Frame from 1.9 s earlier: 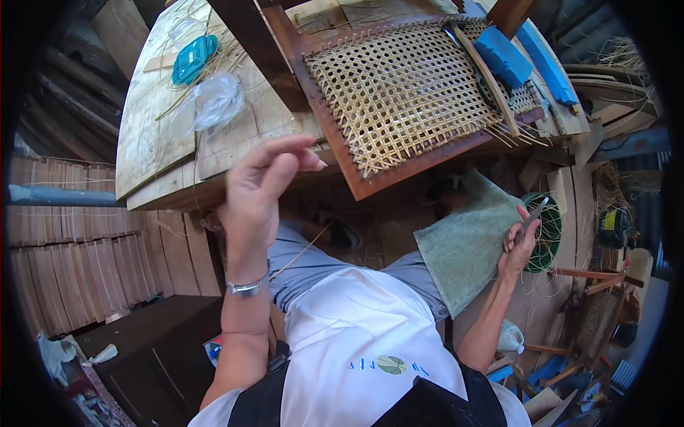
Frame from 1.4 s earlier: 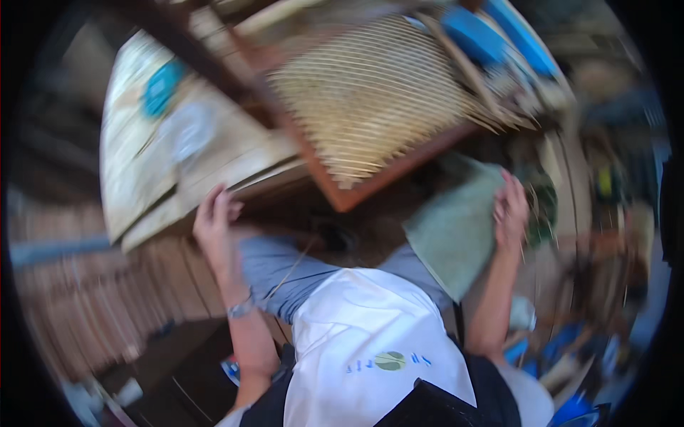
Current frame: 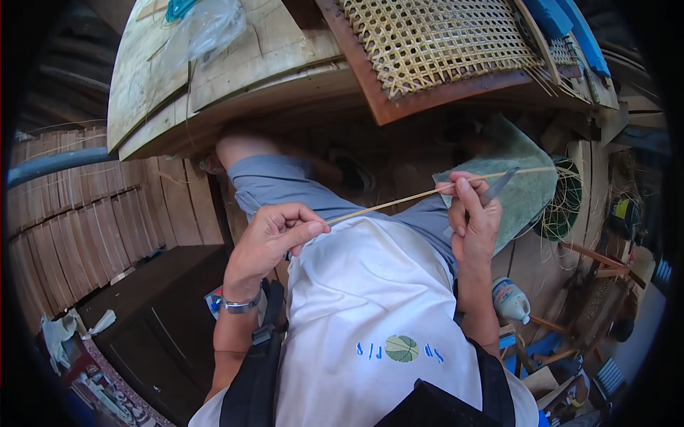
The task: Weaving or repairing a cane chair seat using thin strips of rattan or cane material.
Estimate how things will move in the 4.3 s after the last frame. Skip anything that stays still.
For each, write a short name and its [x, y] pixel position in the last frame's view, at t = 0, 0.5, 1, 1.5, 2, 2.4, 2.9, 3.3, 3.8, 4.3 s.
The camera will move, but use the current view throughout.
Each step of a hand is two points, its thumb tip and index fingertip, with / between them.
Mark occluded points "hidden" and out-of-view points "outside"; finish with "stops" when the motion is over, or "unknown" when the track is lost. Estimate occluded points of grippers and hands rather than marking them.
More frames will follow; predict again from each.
thin rattan strip: [390, 204] [382, 205] [379, 197] [365, 203] [384, 228] [390, 213] [407, 196] [404, 206] [359, 213] [373, 208]
small metal knife: [495, 189] [506, 190] [515, 193] [563, 196] [580, 206] [580, 206] [446, 220] [445, 209] [523, 188] [449, 212]
left hand: [320, 227]/[324, 231] [298, 224]/[301, 228] [274, 222]/[278, 225] [246, 226]/[247, 228] [273, 248]/[268, 254] [282, 236]/[283, 239] [349, 234]/[350, 232] [356, 224]/[354, 228] [328, 222]/[329, 217] [346, 217]/[349, 212]
right hand: [461, 183]/[452, 178] [476, 181]/[467, 175] [495, 176]/[490, 167] [549, 174]/[551, 163] [580, 181]/[582, 171] [580, 182]/[581, 171] [422, 227]/[415, 226] [414, 222]/[416, 224] [509, 183]/[505, 192] [429, 201]/[418, 203]

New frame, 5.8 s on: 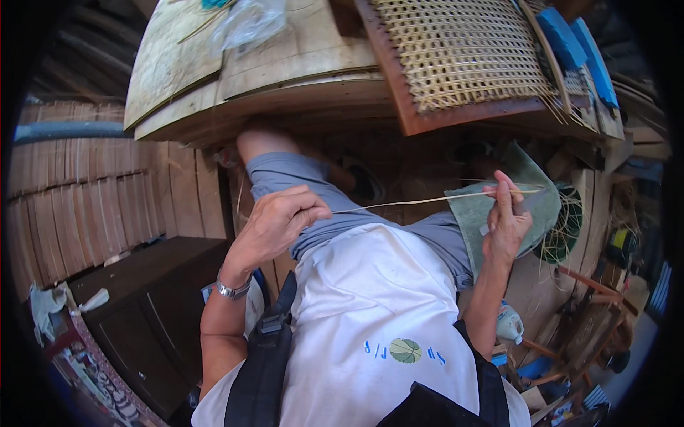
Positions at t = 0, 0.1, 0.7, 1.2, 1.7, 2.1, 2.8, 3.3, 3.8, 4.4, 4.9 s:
thin rattan strip: [401, 203] [401, 203] [392, 211] [375, 205] [338, 211] [333, 198] [407, 183] [403, 215] [410, 194] [391, 179] [359, 103]
small metal knife: [513, 215] [510, 216] [528, 187] [540, 178] [554, 182] [555, 200] [533, 192] [541, 231] [556, 221] [445, 182] [383, 107]
left hand: [325, 209]/[326, 213] [319, 214]/[321, 218] [311, 228]/[311, 245] [260, 224]/[257, 240] [214, 230]/[214, 243] [182, 225]/[181, 230] [298, 194]/[299, 199] [262, 221]/[265, 227] [204, 201]/[207, 206] [383, 186]/[380, 185] [336, 105]/[336, 104]
right hand: [504, 183]/[498, 174] [503, 183]/[497, 175] [504, 170]/[502, 163] [523, 167]/[521, 165] [538, 173]/[535, 172] [544, 174]/[542, 166] [509, 174]/[506, 166] [523, 204]/[522, 192] [537, 198]/[537, 186] [407, 181]/[409, 172] [385, 106]/[387, 84]

